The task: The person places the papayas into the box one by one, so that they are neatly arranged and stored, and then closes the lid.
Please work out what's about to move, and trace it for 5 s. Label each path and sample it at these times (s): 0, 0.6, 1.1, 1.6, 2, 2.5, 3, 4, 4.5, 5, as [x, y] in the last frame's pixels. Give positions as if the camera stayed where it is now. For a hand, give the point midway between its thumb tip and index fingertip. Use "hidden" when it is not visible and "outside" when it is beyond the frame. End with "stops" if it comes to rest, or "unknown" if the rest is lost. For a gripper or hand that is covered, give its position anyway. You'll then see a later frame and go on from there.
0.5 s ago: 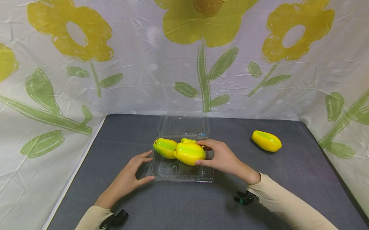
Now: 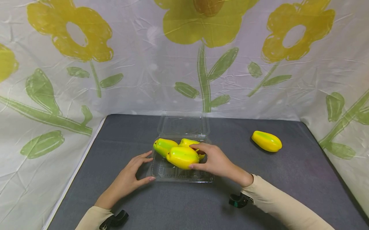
yellow-green papaya: [183, 157] [176, 164] [174, 165] [172, 165] [170, 166] [168, 166] stops
right hand: [187, 157] [179, 163] [176, 165] [174, 165] [173, 165] [171, 166] [170, 166] [170, 165] [172, 164] [182, 160]

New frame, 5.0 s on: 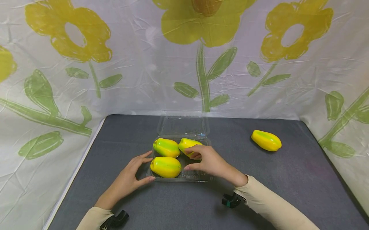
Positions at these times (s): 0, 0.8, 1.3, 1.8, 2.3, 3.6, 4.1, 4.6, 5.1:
yellow-green papaya: [266, 141] [266, 141] [266, 141] [266, 141] [266, 141] [266, 140] [265, 141] [261, 140] [253, 140]
right hand: [181, 160] [215, 142] [235, 135] [256, 131] [268, 134] [265, 138] [265, 138] [261, 138] [254, 137]

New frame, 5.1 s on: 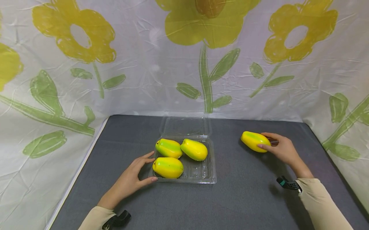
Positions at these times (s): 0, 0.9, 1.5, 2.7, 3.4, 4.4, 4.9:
yellow-green papaya: [256, 142] [243, 142] [238, 143] [229, 146] [224, 148] [213, 151] [207, 154]
right hand: [256, 139] [243, 140] [237, 141] [230, 144] [224, 145] [213, 149] [208, 151]

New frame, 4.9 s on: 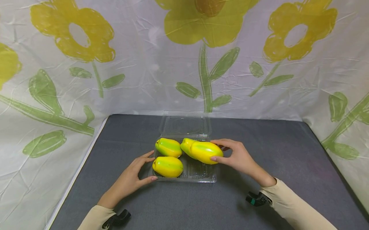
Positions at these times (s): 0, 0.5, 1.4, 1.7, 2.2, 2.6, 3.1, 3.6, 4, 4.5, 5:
yellow-green papaya: [207, 153] [201, 156] [198, 159] [197, 160] [197, 162] [197, 162] [197, 162] [196, 162] [195, 163] stops
right hand: [207, 150] [202, 153] [199, 157] [198, 158] [198, 161] [197, 161] [198, 161] [197, 161] [197, 163] [196, 165] [196, 166]

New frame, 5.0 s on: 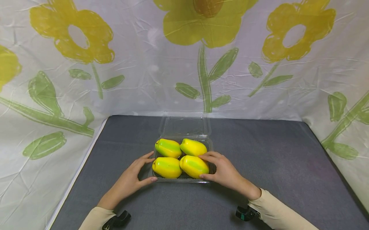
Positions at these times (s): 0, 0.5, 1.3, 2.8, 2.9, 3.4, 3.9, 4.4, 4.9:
right hand: [195, 166] [195, 166] [195, 166] [208, 126] [208, 125] [207, 124] [206, 125] [206, 125] [206, 122]

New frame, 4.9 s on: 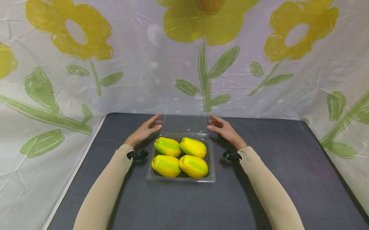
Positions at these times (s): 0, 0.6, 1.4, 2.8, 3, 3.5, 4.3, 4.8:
left hand: [158, 120] [157, 113] [149, 114] [145, 139] [147, 141] [150, 148] [150, 150] [151, 155]
right hand: [206, 120] [209, 114] [211, 115] [213, 135] [212, 136] [209, 144] [208, 148] [209, 150]

